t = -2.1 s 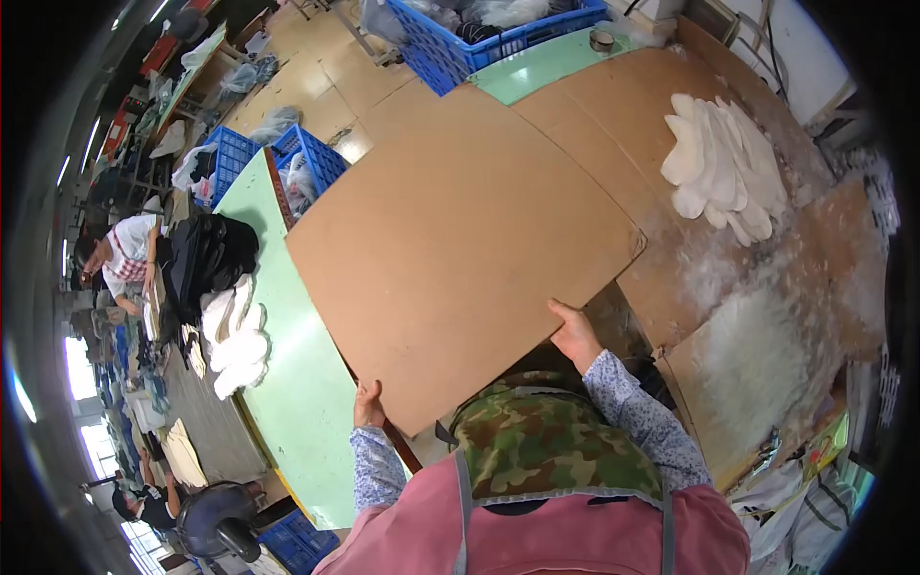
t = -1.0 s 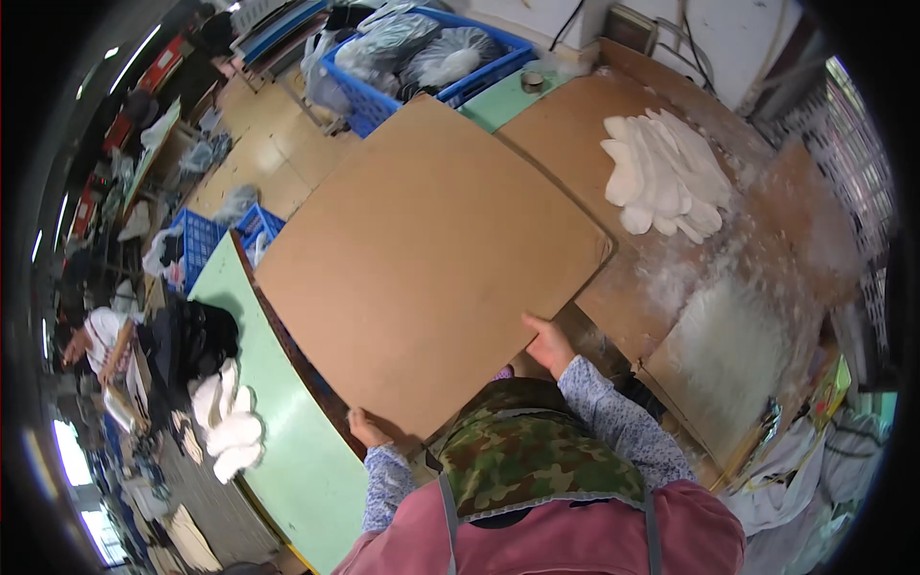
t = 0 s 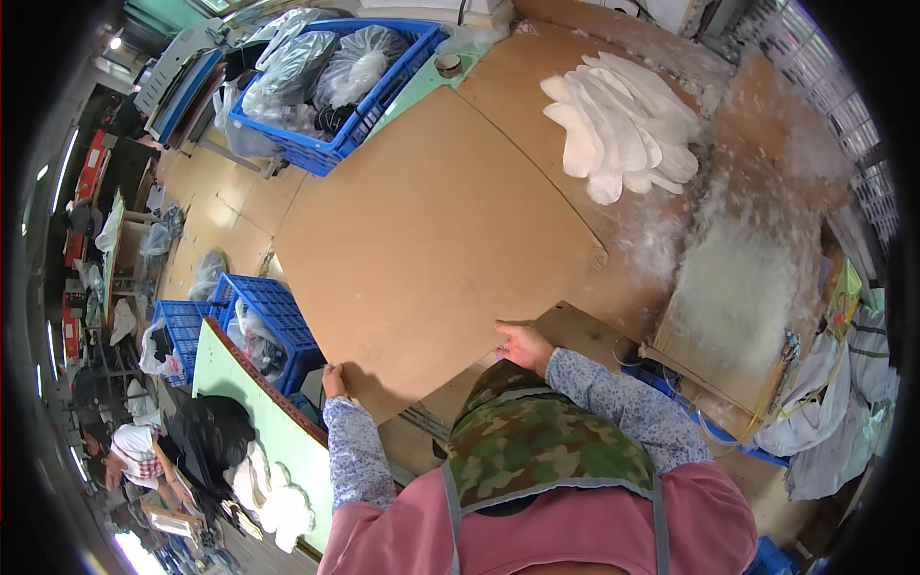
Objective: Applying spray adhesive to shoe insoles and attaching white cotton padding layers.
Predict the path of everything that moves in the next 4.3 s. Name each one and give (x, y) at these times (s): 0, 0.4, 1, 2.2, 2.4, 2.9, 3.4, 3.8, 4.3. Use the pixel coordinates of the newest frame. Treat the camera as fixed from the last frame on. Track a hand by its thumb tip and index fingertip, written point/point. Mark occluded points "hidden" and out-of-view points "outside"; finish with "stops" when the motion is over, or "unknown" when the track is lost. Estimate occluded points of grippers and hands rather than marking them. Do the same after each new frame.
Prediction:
large brown cardboard sheet: (431, 244) (445, 236) (463, 242) (559, 230) stops
white insole: hidden hidden hidden (749, 195) (762, 278) (759, 313) (754, 300) (727, 293) (721, 298)
left hand: (337, 360)/(339, 355) (344, 347)/(346, 343) (334, 326)/(322, 314) (735, 173)/(750, 171) (746, 257)/(761, 256) (722, 298)/(721, 279) (746, 292)/(745, 285) (707, 263)/(711, 247) (730, 338)/(741, 329)
right hand: (494, 322)/(489, 320) (511, 321)/(505, 316) (518, 320)/(513, 319) (748, 303)/(731, 286) (789, 293)/(779, 280) (775, 309)/(770, 304) (778, 312)/(779, 300) (757, 320)/(767, 309) (767, 380)/(773, 378)

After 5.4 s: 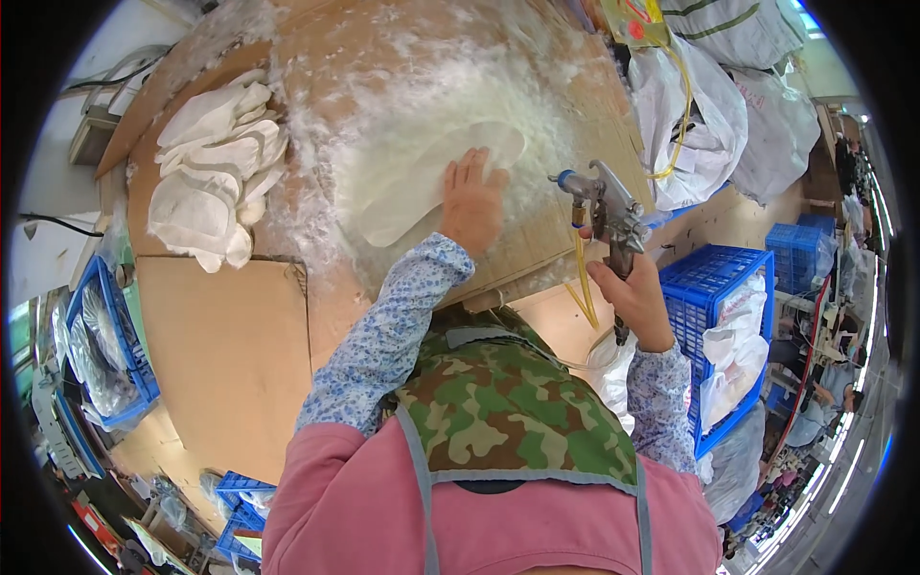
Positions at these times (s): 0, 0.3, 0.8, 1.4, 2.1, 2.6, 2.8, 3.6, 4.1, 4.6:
metal spray gun with blue nozzle: (609, 206) (577, 210) (546, 205) (645, 239) (662, 251) (504, 248) (492, 250) (543, 207) (584, 171) (590, 152)
white insole: (436, 180) (436, 173) (441, 178) (469, 158) (462, 147) (465, 162) (465, 162) (464, 169) (457, 162) (452, 168)
left hand: (494, 196)/(506, 173) (466, 210)/(478, 182) (471, 215)/(482, 187) (507, 147)/(517, 142) (421, 170)/(406, 151) (403, 216)/(385, 195) (405, 216)/(385, 197) (440, 217)/(443, 186) (487, 183)/(497, 155) (515, 164)/(520, 137)
right hand: (594, 261)/(588, 238) (573, 261)/(564, 234) (548, 250)/(544, 225) (614, 284)/(611, 262) (631, 286)/(632, 265) (517, 288)/(508, 261) (508, 290)/(501, 260) (546, 252)/(539, 229) (578, 211)/(577, 192) (584, 201)/(584, 183)

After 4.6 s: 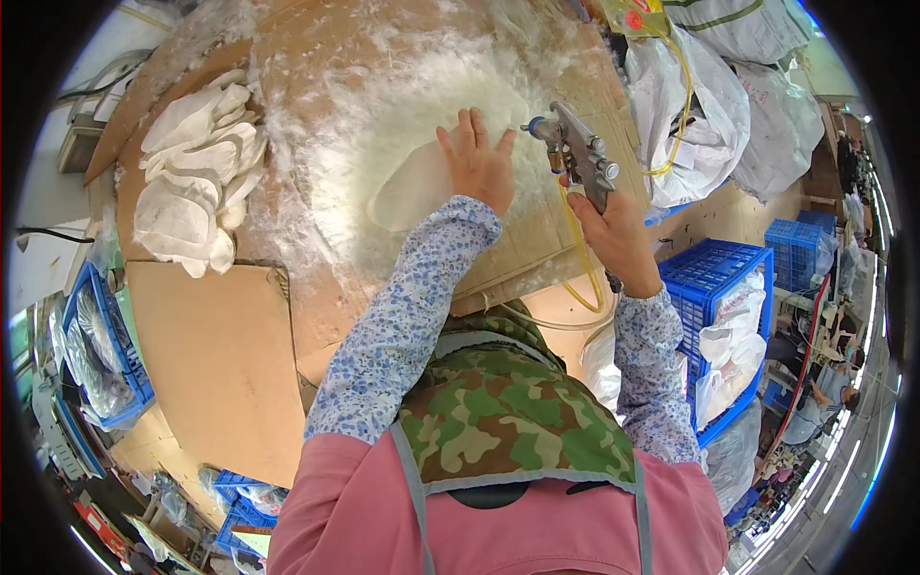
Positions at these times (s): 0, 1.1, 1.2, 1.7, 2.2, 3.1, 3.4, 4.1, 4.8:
metal spray gun with blue nozzle: (579, 149) (553, 186) (550, 189) (521, 216) (526, 196) (525, 192) (508, 214) (524, 189) (566, 164)
left hand: (502, 160)/(507, 131) (480, 189)/(490, 167) (477, 196)/(488, 173) (429, 253)/(438, 230) (389, 218)/(374, 196) (390, 216)/(366, 192) (392, 226)/(377, 189) (384, 221)/(378, 195) (377, 221)/(367, 192)
right hand: (573, 201)/(572, 182) (556, 232)/(558, 212) (553, 237)/(555, 214) (531, 261)/(530, 244) (528, 251)/(524, 234) (528, 244)/(517, 223) (516, 260)/(506, 240) (528, 238)/(530, 215) (563, 215)/(557, 203)

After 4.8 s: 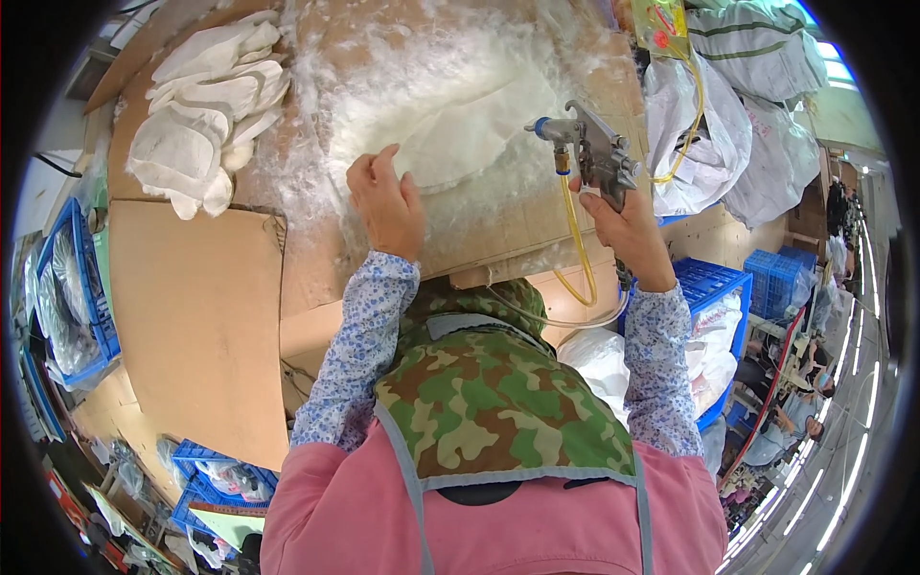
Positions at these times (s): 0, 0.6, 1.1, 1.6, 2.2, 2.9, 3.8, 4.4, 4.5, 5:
metal spray gun with blue nozzle: (594, 149) (580, 150) (606, 130) (618, 125) (589, 152) (511, 184) (638, 160) (575, 154) (544, 154) (552, 178)
white insole: (471, 135) (462, 138) (464, 140) (460, 144) (460, 140) (462, 136) (481, 128) (218, 283) (195, 283) (157, 228)
left hand: (395, 178)/(392, 146) (520, 177)/(521, 150) (527, 150)/(530, 114) (525, 152)/(528, 121) (526, 169)/(525, 138) (388, 196)/(381, 177) (406, 142)/(414, 132) (157, 279)/(166, 258) (143, 262)/(151, 249) (107, 199)/(100, 188)
right hand: (586, 195)/(579, 184) (576, 195)/(574, 176) (598, 172)/(604, 154) (607, 164)/(611, 150) (583, 195)/(587, 172) (521, 226)/(528, 211) (622, 212)/(617, 188) (577, 210)/(572, 177) (550, 211)/(548, 177) (549, 243)/(551, 214)

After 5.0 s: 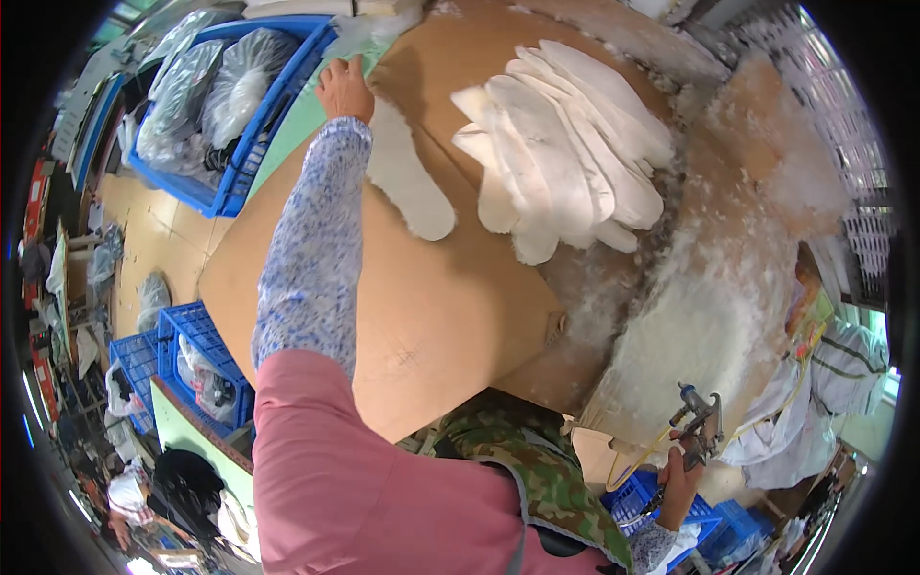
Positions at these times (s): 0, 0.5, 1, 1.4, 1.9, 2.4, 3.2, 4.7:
metal spray gun with blue nozzle: (700, 420) (703, 420) (707, 427) (705, 423) (704, 397) (739, 399) (748, 401) (739, 401)
white insole: (407, 172) (399, 151) stops
white insole: (543, 155) (543, 155) (786, 332) (666, 314) (673, 323) (678, 328) (668, 326) (675, 330)
left hand: (367, 80)/(371, 61) (523, 77)/(519, 54) (780, 310)/(815, 292) (616, 317)/(634, 294) (642, 358)/(663, 345) (645, 361)/(668, 348) (681, 364)/(702, 352) (681, 366)/(698, 353)
right hand: (674, 451)/(683, 435) (678, 449)/(683, 433) (687, 456)/(694, 438) (686, 449)/(691, 432) (689, 426)/(693, 411) (719, 420)/(726, 411) (728, 421)/(736, 410) (721, 420)/(727, 414)

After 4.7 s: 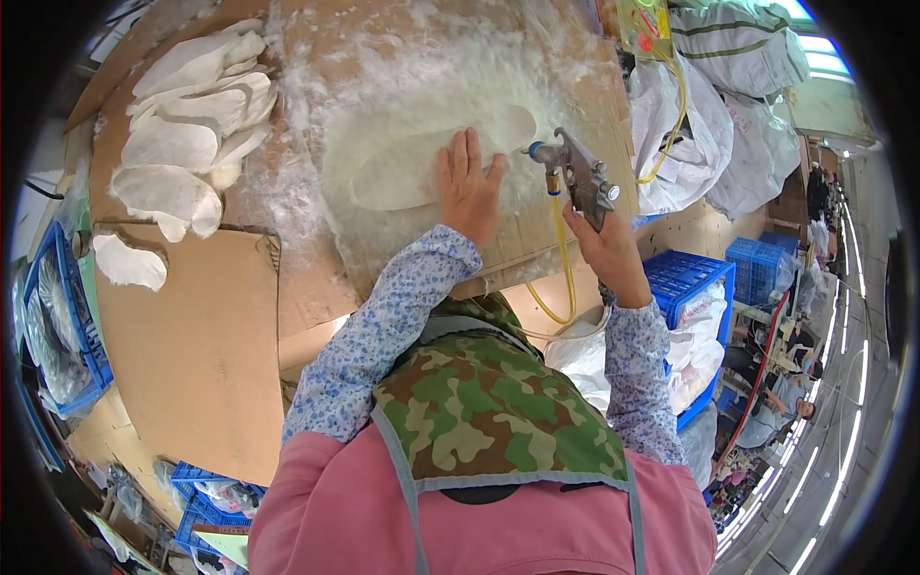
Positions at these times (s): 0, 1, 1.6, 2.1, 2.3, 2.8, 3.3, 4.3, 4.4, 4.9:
metal spray gun with blue nozzle: (578, 171) (579, 174) (484, 206) (485, 225) (518, 216) (575, 193) (568, 174) (508, 194) (513, 196) (533, 218)
white insole: (438, 161) (437, 157) (426, 159) (431, 165) (437, 164) (444, 156) (298, 216) (172, 232) (164, 241) (164, 241)
white insole: (170, 145) (170, 145) (170, 145) (170, 145) (170, 145) (170, 145) (170, 145) (170, 145) (170, 145) (176, 96)
left hand: (488, 185)/(497, 159) (468, 197)/(476, 171) (385, 244)/(392, 204) (379, 246)/(382, 218) (371, 229)/(365, 197) (365, 194)/(351, 169) (222, 250)/(221, 220) (113, 193)/(109, 179) (138, 139)/(137, 122) (156, 78)/(160, 52)
right hand: (570, 208)/(576, 195) (565, 218)/(571, 207) (488, 251)/(496, 232) (492, 270)/(495, 242) (518, 263)/(522, 240) (565, 237)/(572, 219) (570, 226)/(565, 199) (513, 248)/(507, 224) (515, 250)/(511, 225) (522, 256)/(518, 245)

